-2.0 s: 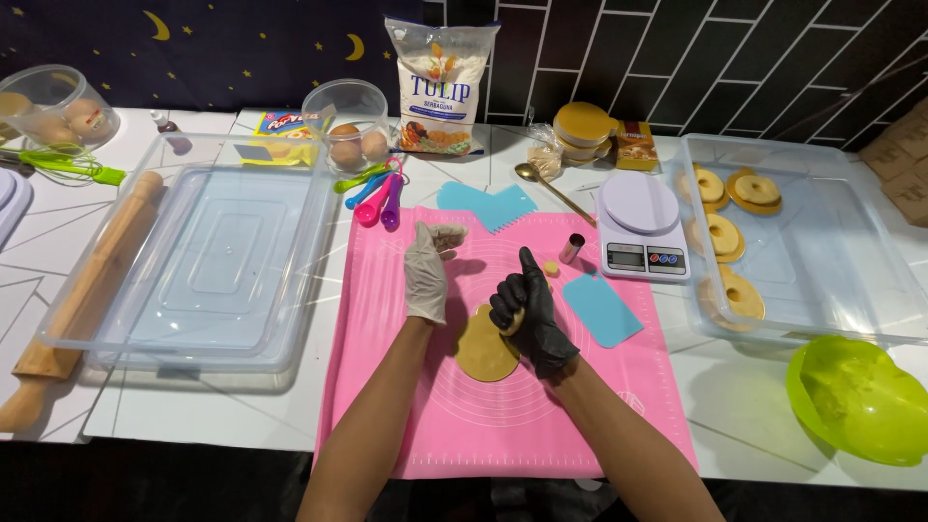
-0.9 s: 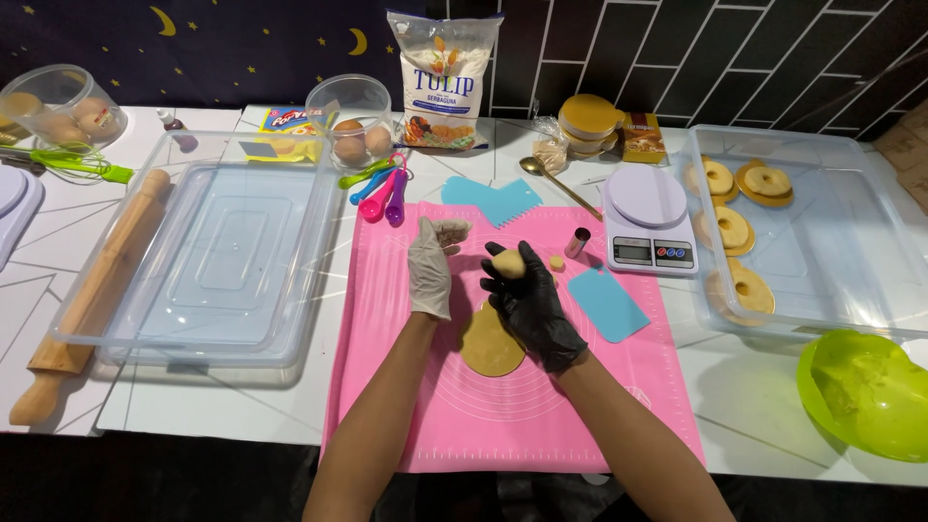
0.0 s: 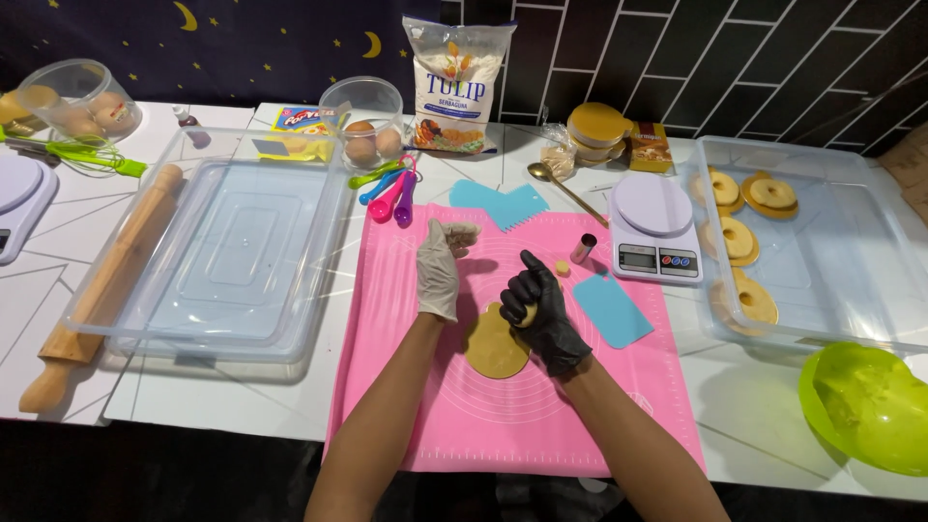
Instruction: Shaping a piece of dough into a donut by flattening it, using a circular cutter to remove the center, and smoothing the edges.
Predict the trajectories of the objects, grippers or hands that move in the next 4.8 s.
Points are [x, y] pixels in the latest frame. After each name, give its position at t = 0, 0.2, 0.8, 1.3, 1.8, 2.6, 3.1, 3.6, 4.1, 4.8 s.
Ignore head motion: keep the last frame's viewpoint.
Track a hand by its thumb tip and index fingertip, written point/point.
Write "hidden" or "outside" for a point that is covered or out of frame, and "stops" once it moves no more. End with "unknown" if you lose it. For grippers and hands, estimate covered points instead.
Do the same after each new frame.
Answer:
small pale yellow dough ball: [525, 313] [500, 270] [495, 273] [497, 288] [522, 299] [510, 265] [502, 270] [499, 275] [511, 292] [500, 271]
right hand: [524, 256]/[535, 293] [517, 264]/[503, 252] [512, 259]/[491, 252] [514, 258]/[498, 266] [519, 255]/[518, 279] [526, 248]/[498, 251] [515, 256]/[495, 251] [514, 255]/[493, 254] [519, 259]/[515, 274] [509, 256]/[488, 256]

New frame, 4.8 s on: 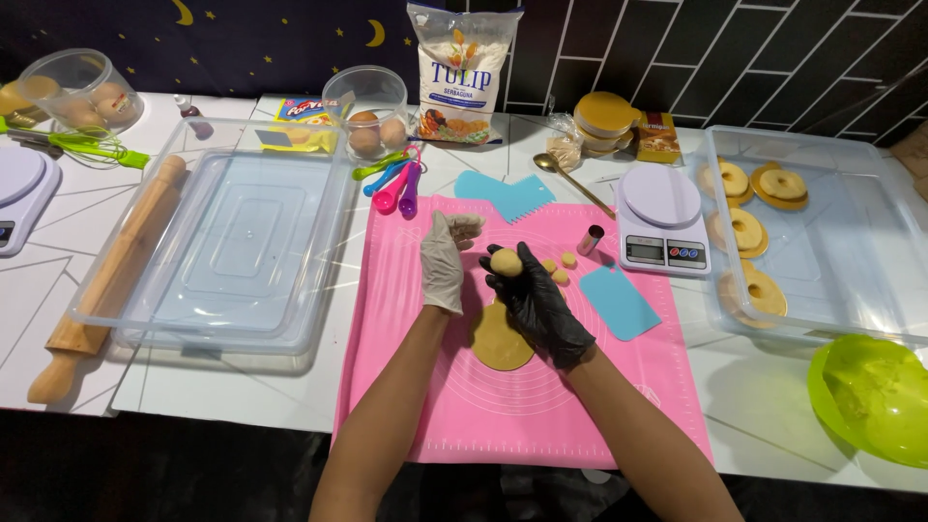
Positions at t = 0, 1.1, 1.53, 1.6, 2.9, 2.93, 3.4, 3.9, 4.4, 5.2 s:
small pale yellow dough ball: [506, 262] [520, 271] [514, 280] [515, 270] [523, 283] [523, 287] [512, 277] [534, 301] [528, 292] [536, 292]
left hand: [432, 211]/[475, 217] [429, 204]/[475, 208] [427, 212]/[468, 210] [426, 212]/[467, 210] [427, 211]/[426, 190] [426, 211]/[425, 190] [433, 210]/[463, 201] [434, 210]/[465, 203] stops
right hand: [516, 247]/[494, 247] [520, 248]/[508, 246] [516, 249]/[509, 254] [516, 249]/[504, 247] [530, 242]/[511, 253] [529, 242]/[514, 258] [525, 249]/[509, 251] [528, 244]/[534, 282] [524, 244]/[518, 266] [531, 243]/[528, 280]

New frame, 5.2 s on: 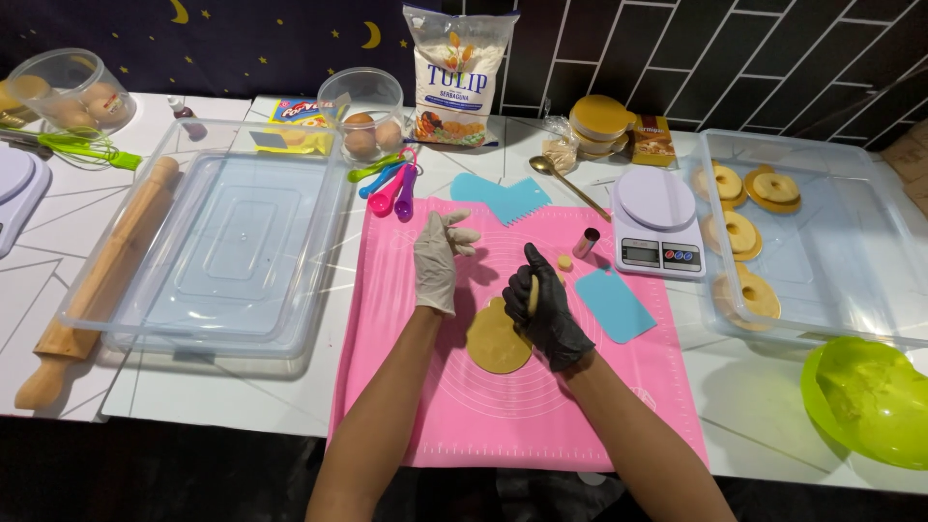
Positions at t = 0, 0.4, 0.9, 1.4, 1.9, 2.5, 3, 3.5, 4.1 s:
small pale yellow dough ball: [532, 296] [523, 286] [517, 268] [506, 269] [524, 294] [514, 282] [530, 295] stops
right hand: [527, 247]/[524, 284] [530, 242]/[508, 252] [526, 252]/[508, 247] [518, 254]/[500, 248] [521, 252]/[518, 272] [524, 249]/[514, 261] [524, 245]/[525, 281] stops

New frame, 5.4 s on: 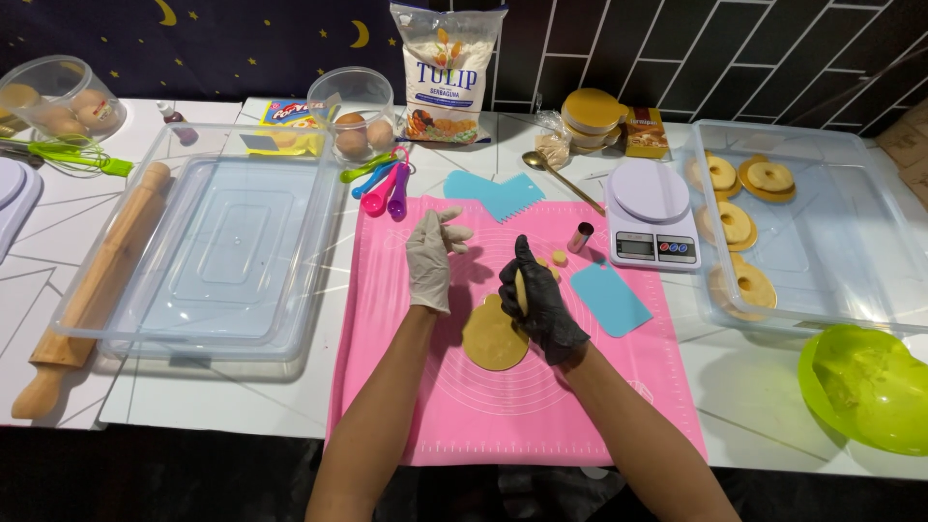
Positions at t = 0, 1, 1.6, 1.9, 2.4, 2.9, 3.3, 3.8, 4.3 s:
small pale yellow dough ball: [521, 291] [503, 267] [497, 273] [520, 291] [515, 275] [517, 286] [520, 289] [520, 285] [522, 275]
right hand: [521, 237]/[505, 276] [505, 248]/[492, 243] [502, 251]/[486, 250] [517, 241]/[513, 269] [514, 247]/[500, 252] [514, 246]/[510, 267] [513, 246]/[510, 270] [518, 242]/[510, 258] [521, 238]/[504, 246]

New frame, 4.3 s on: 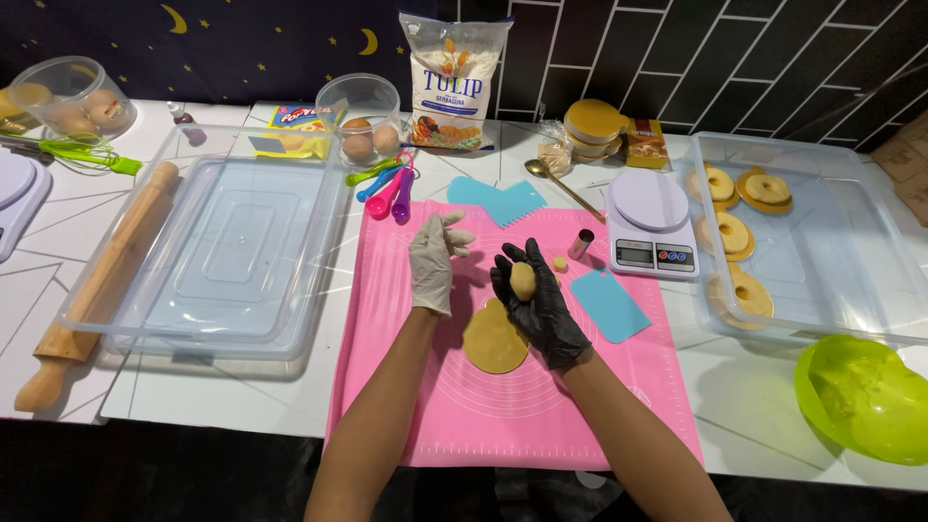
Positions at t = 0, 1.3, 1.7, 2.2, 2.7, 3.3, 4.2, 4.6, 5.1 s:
small pale yellow dough ball: [523, 280] [526, 305] [517, 281] [521, 271] [516, 280] [512, 271] [529, 306] [516, 285] [509, 282]
right hand: [523, 244]/[506, 251] [527, 248]/[524, 276] [520, 245]/[499, 253] [526, 246]/[501, 248] [518, 249]/[494, 254] [514, 250]/[493, 250] [531, 245]/[533, 281] [516, 247]/[501, 252] [506, 252]/[507, 264]

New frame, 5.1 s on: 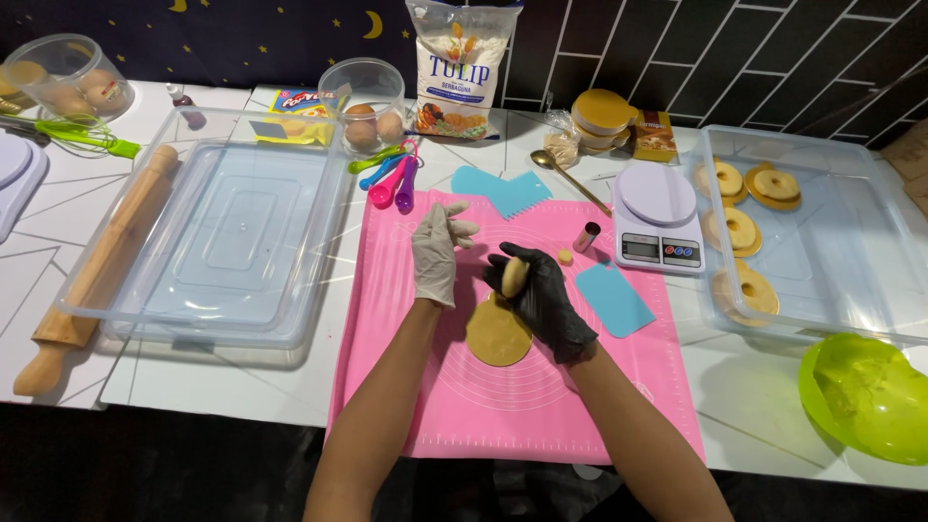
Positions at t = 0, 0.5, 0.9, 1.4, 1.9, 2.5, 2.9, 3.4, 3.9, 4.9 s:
small pale yellow dough ball: [513, 276] [526, 286] [506, 262] [525, 291] [518, 268] [524, 291] [516, 265] [535, 289] [519, 277] [521, 279]
right hand: [510, 245]/[511, 257] [538, 237]/[518, 267] [514, 247]/[502, 238] [540, 247]/[519, 270] [528, 242]/[501, 240] [536, 243]/[522, 265] [524, 243]/[504, 239] [558, 242]/[526, 268] [535, 239]/[512, 243] [540, 242]/[513, 243]

